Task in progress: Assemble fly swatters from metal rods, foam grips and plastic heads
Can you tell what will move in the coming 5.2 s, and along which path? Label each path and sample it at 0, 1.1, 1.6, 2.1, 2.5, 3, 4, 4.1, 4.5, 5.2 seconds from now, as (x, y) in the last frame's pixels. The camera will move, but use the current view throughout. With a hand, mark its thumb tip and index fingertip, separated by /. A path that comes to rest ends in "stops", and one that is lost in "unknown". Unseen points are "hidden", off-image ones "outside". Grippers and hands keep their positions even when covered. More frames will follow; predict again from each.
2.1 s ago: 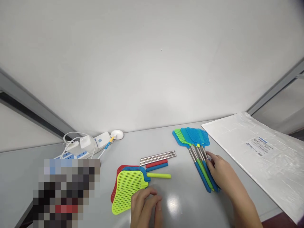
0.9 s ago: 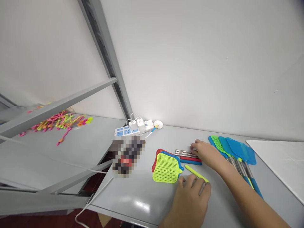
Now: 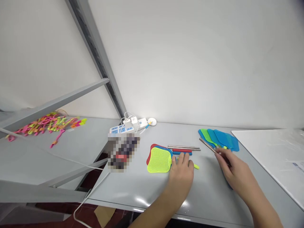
neon yellow swatter head: (160, 160) (160, 160) (160, 160) (160, 160) (160, 160) (158, 162) (220, 164) (231, 171) outside outside
neon yellow foam grip: (196, 167) outside outside (167, 214) (153, 186) (141, 175) (174, 202) (185, 215) outside outside
telescopic metal rod: (212, 149) outside outside (187, 213) (164, 177) (150, 162) (186, 185) (197, 194) outside outside
left hand: (190, 166)/(191, 163) outside outside (160, 193)/(171, 200) (155, 186)/(157, 195) (139, 173)/(144, 180) (171, 204)/(177, 215) (186, 219)/outside outside outside
right hand: (217, 155)/(215, 153) outside outside outside (163, 177)/(159, 170) (157, 173)/(158, 146) (235, 173)/(220, 148) (249, 187)/(230, 155) outside/(286, 204) outside/(302, 227)

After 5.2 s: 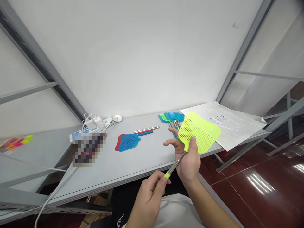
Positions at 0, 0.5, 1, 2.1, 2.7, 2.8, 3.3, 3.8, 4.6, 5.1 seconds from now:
neon yellow swatter head: (199, 133) (200, 135) (192, 137) (178, 162) (208, 134) (210, 133) (214, 139) (197, 140) (209, 151) (204, 145)
neon yellow foam grip: (166, 177) (167, 181) (163, 178) (97, 225) (84, 214) (91, 216) (84, 203) (65, 219) (70, 213) (71, 214)
telescopic metal rod: (177, 163) (178, 166) (171, 166) (139, 190) (156, 166) (158, 167) (151, 167) (136, 176) (145, 177) (146, 171)
left hand: (166, 175)/(170, 184) (166, 176)/(173, 188) (162, 177)/(167, 185) (147, 187)/(150, 178) (132, 181)/(138, 174) (138, 180)/(143, 174) (127, 179)/(133, 173) (128, 178)/(134, 173) (134, 179)/(145, 174) (130, 175)/(141, 171)
right hand: (194, 138)/(179, 130) (193, 139)/(178, 132) (182, 143)/(172, 132) (149, 175)/(152, 193) (189, 139)/(192, 151) (188, 139)/(190, 154) (186, 147)/(168, 153) (182, 150)/(168, 145) (162, 163)/(157, 172) (174, 152)/(165, 162)

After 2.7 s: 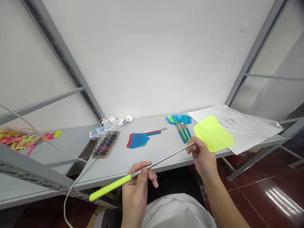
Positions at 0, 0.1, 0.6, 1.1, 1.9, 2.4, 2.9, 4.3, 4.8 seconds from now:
neon yellow swatter head: (213, 134) (215, 133) (219, 138) (203, 139) (213, 148) (208, 144) (216, 135) (263, 122) (277, 119)
neon yellow foam grip: (110, 187) (114, 190) (108, 180) (95, 190) (102, 185) (103, 185) (84, 185) (78, 176) (91, 176)
telescopic metal rod: (164, 159) (166, 160) (160, 159) (147, 166) (155, 167) (156, 163) (155, 157) (175, 146) (182, 146)
left hand: (144, 168)/(149, 164) (149, 168)/(153, 164) (140, 166)/(145, 164) (141, 167)/(145, 164) (146, 167)/(154, 165) (143, 164)/(151, 163) (129, 165)/(133, 164) (87, 168)/(97, 165) (90, 172)/(91, 177)
right hand: (194, 137)/(197, 149) (193, 137)/(195, 151) (191, 144)/(175, 149) (188, 147)/(175, 143) (170, 156)/(165, 164) (180, 148)/(172, 156) (195, 135)/(189, 143) (214, 131)/(210, 136) (214, 131)/(208, 139)

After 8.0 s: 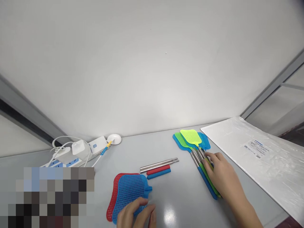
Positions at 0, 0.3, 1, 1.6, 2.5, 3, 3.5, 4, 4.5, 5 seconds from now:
telescopic metal rod: (159, 163) (159, 163) (159, 160) (198, 153) (214, 194) outside outside (222, 227) (223, 220) (210, 222)
blue foam grip: (159, 174) (159, 174) (159, 174) (168, 182) (185, 199) (194, 217) outside (195, 221) (176, 219) outside
right hand: (206, 159)/(205, 155) (192, 155)/(189, 152) (166, 157)/(167, 159) (206, 166)/(207, 159) unknown

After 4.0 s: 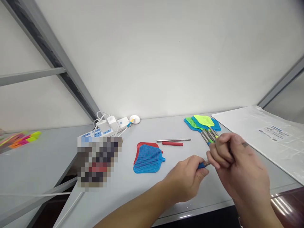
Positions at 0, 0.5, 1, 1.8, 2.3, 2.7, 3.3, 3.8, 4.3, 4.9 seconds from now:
telescopic metal rod: (221, 157) (220, 147) (209, 143) (124, 172) (138, 172) (156, 174) (172, 185) (177, 187) (179, 190) (179, 198)
blue foam grip: (201, 166) (186, 161) (185, 161) hidden hidden (146, 200) (156, 209) (157, 208) (159, 212) (161, 222)
blue swatter head: (148, 159) (148, 159) (148, 159) (149, 160) (153, 156) (199, 144) (196, 153) (206, 160) (208, 160) (208, 164)
left hand: (205, 170)/(206, 169) (161, 135)/(188, 145) (166, 136)/(188, 149) (121, 192)/(133, 197) (136, 188)/(144, 190) (154, 192)/(157, 193) (165, 205)/(170, 193) (168, 206)/(172, 193) (169, 208)/(173, 193) (170, 216)/(177, 204)
right hand: (237, 135)/(224, 139) (236, 127)/(223, 142) (218, 122)/(209, 140) (145, 176)/(152, 148) (150, 169)/(155, 144) (201, 149)/(202, 144) (203, 163)/(200, 163) (197, 170)/(196, 181) (198, 170)/(198, 182) (193, 180)/(202, 203)

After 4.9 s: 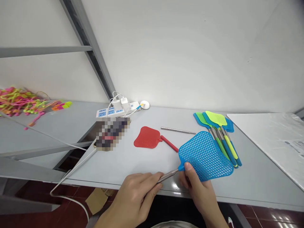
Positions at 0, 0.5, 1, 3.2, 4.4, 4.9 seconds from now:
telescopic metal rod: (168, 175) (169, 180) (173, 166) (184, 186) (180, 178) (197, 182)
blue foam grip: (149, 189) (148, 196) (143, 166) (28, 203) hidden (102, 176)
blue swatter head: (205, 156) (201, 157) (219, 170) outside outside outside
left hand: (157, 185)/(165, 179) (161, 196)/(172, 185) (157, 166)/(168, 161) (59, 187)/(87, 190) unknown
right hand: (185, 165)/(189, 186) (181, 166)/(182, 182) (185, 159)/(186, 170) (291, 164)/(278, 187) outside/(276, 167) (254, 177)/(223, 161)

